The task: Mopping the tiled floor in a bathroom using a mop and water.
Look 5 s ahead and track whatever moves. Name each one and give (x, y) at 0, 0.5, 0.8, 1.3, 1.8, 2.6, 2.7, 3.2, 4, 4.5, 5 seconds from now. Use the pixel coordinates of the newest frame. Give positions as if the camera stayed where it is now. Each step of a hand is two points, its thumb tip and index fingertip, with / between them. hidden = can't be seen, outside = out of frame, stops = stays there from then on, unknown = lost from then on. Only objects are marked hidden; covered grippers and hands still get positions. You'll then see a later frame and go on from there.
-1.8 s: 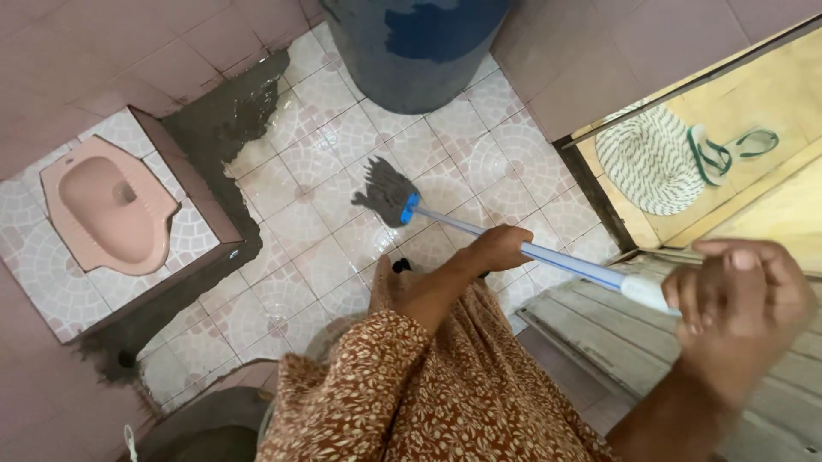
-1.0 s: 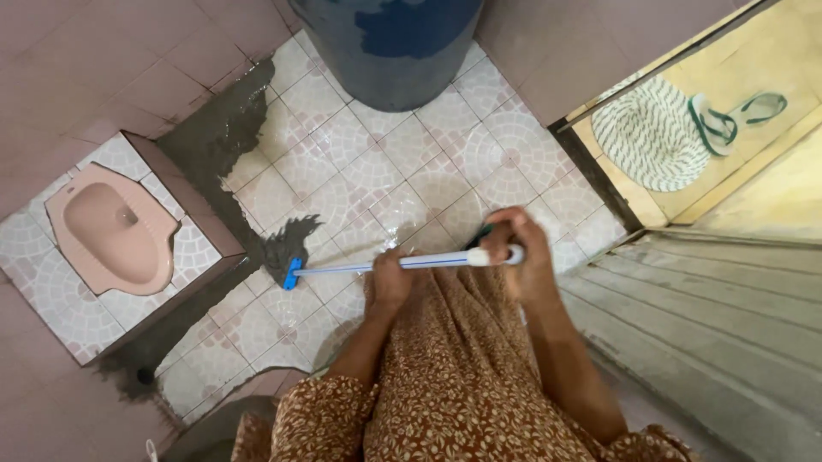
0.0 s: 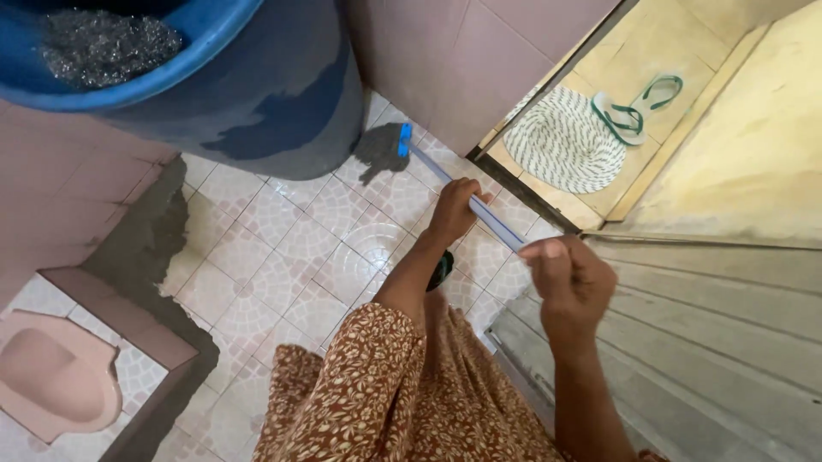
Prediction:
mop with blue and white handle: (443, 177) (433, 198) (380, 245) (292, 301) (386, 243) (606, 233) (607, 238) (508, 258) (330, 338) (457, 268) (521, 223)
left hand: (491, 197)/(475, 199) (489, 213)/(481, 209) (444, 242)/(437, 237) (351, 280)/(338, 275) (438, 239)/(438, 232) (641, 284)/(653, 267) (633, 283)/(629, 271) (546, 280)/(542, 272) (397, 301)/(392, 308) (521, 262)/(508, 273) (590, 225)/(574, 230)
right hand: (554, 245)/(531, 260) (606, 207)/(574, 227) (554, 196)/(528, 216) (397, 243)/(386, 263) (535, 219)/(510, 237) outside outside (791, 302)/(748, 311) (449, 248)/(438, 267) (684, 278)/(661, 300) (817, 246)/(758, 268)

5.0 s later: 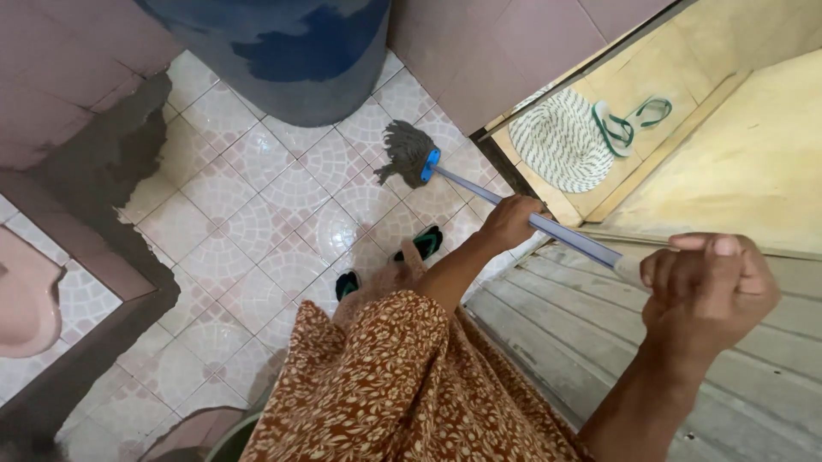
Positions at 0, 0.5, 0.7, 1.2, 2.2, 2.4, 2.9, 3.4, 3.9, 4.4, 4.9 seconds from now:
mop with blue and white handle: (488, 195) (398, 232) (324, 250) (204, 352) (286, 284) (252, 320) (130, 437) (109, 437) (188, 401) (122, 444) outside
left hand: (550, 217)/(535, 219) (473, 236)/(466, 230) (401, 229)/(396, 231) (272, 288)/(270, 298) (358, 221)/(354, 225) (332, 259)/(324, 256) (202, 353)/(197, 358) (197, 344)/(161, 354) (224, 302)/(236, 316) (173, 350)/(184, 362) (87, 426)/(94, 435)
right hand: (729, 236)/(679, 253) (646, 195)/(611, 218) (476, 144)/(459, 173) (240, 227)/(245, 248) (355, 142)/(365, 178) (284, 187)/(296, 218) (113, 369)/(134, 382) (64, 380)/(94, 388) (83, 346)/(116, 359) (78, 419)/(109, 421) outside

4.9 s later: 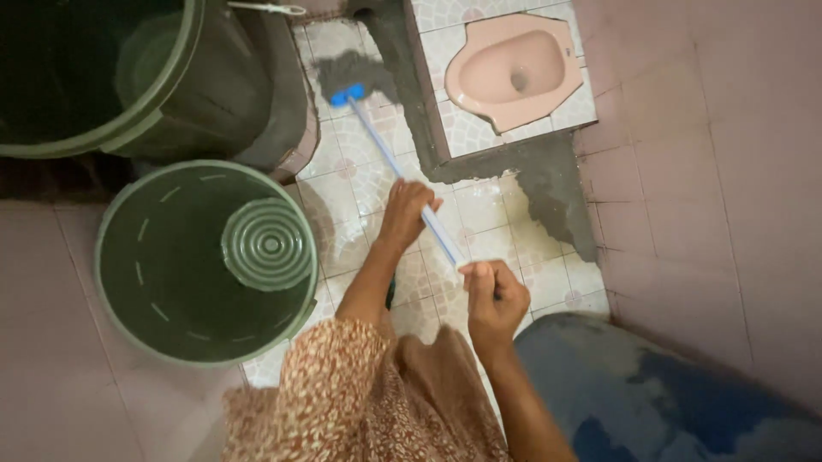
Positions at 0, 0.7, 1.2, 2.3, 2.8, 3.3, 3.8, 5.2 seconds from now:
mop with blue and white handle: (394, 167) (421, 228) (442, 319) (335, 153) (399, 255) (412, 347) (393, 280) (389, 296)
left hand: (439, 202)/(428, 205) (470, 260)/(458, 263) (491, 337)/(478, 341) (393, 181)/(385, 182) (452, 279)/(441, 283) (469, 360)/(455, 365) (442, 298)/(430, 306) (453, 304)/(442, 304)
right hand: (484, 263)/(465, 272) (517, 337)/(497, 342) (545, 425)/(524, 431) (421, 235)/(407, 248) (480, 364)/(464, 368) (508, 450)/(489, 456) (463, 391)/(451, 395) (507, 371)/(488, 378)

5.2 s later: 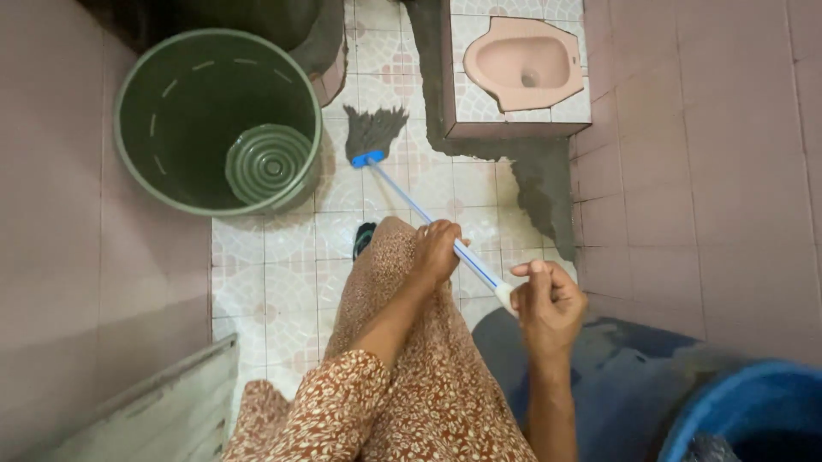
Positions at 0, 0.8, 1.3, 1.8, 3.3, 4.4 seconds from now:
mop with blue and white handle: (421, 213) (392, 224) (353, 177) (391, 247) (388, 161) (317, 249)
left hand: (468, 242)/(458, 241) (429, 248)/(421, 252) (393, 207)/(384, 210) (434, 269)/(425, 269) (432, 180)/(424, 186) (385, 235)/(380, 239)
right hand: (538, 262)/(518, 272) (458, 298)/(447, 308) (408, 252)/(397, 263) (469, 317)/(454, 325) (509, 211)/(484, 220) (444, 230)/(424, 248)

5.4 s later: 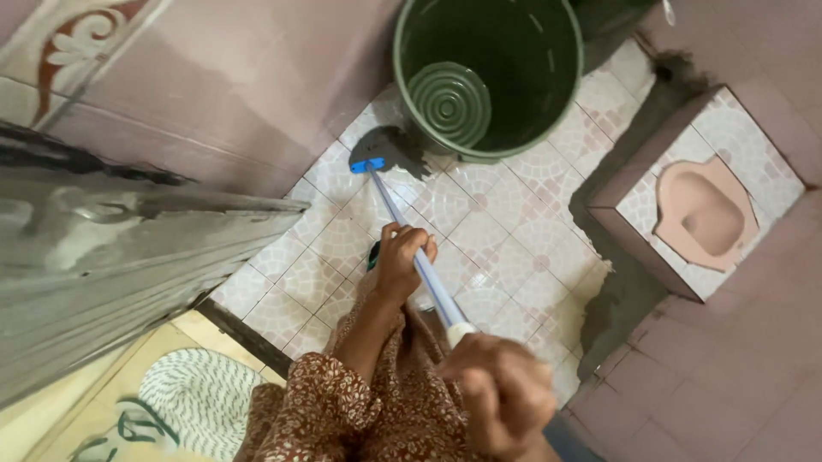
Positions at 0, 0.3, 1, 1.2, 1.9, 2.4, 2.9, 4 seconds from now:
mop with blue and white handle: (398, 216) (389, 205) (318, 212) (307, 239) (310, 126) (329, 92) (323, 181) (461, 147)
left hand: (434, 239)/(425, 255) (440, 230)/(428, 241) (396, 184)/(386, 200) (382, 198)/(375, 212) (391, 108)/(384, 123) (408, 86)/(400, 100) (403, 159)/(392, 173) (503, 187)/(491, 192)
right hand: (477, 363)/(457, 374) (514, 352)/(490, 357) (484, 144)/(460, 172) (422, 124)/(405, 152) (483, 74)/(468, 103) (478, 95)/(460, 113) (432, 84)/(420, 108) (657, 243)/(633, 242)

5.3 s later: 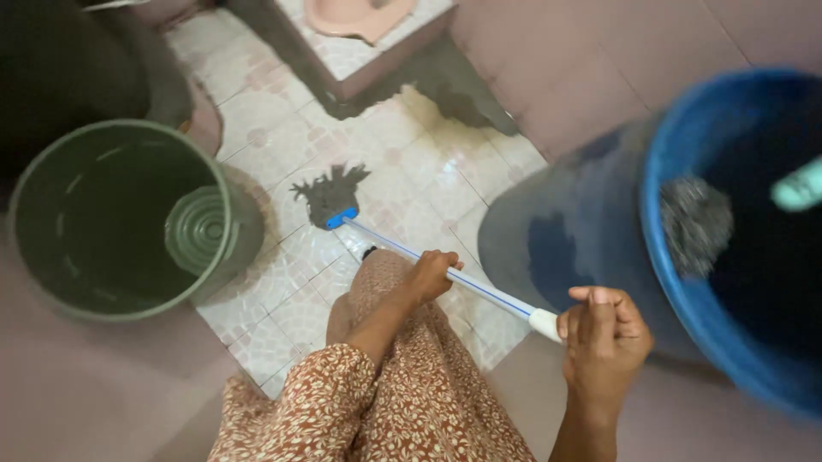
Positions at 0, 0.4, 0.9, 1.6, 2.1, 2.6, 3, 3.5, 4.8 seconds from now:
mop with blue and white handle: (408, 253) (519, 280) (585, 244) (523, 190) (392, 206) (452, 225) (552, 223) (565, 205) (441, 226)
left hand: (462, 265)/(454, 268) (526, 316)/(538, 313) (558, 296)/(558, 293) (519, 240)/(522, 241) (411, 241)/(416, 237) (466, 282)/(471, 278) (548, 286)/(549, 284) (544, 256)/(553, 258) (455, 283)/(461, 278)
right hand: (605, 292)/(586, 296) (723, 397)/(700, 390) (663, 377)/(646, 371) (651, 306)/(633, 303) (553, 240)/(537, 240) (655, 328)/(635, 323) (723, 358)/(686, 353) (676, 320)/(655, 314) (636, 313)/(613, 311)

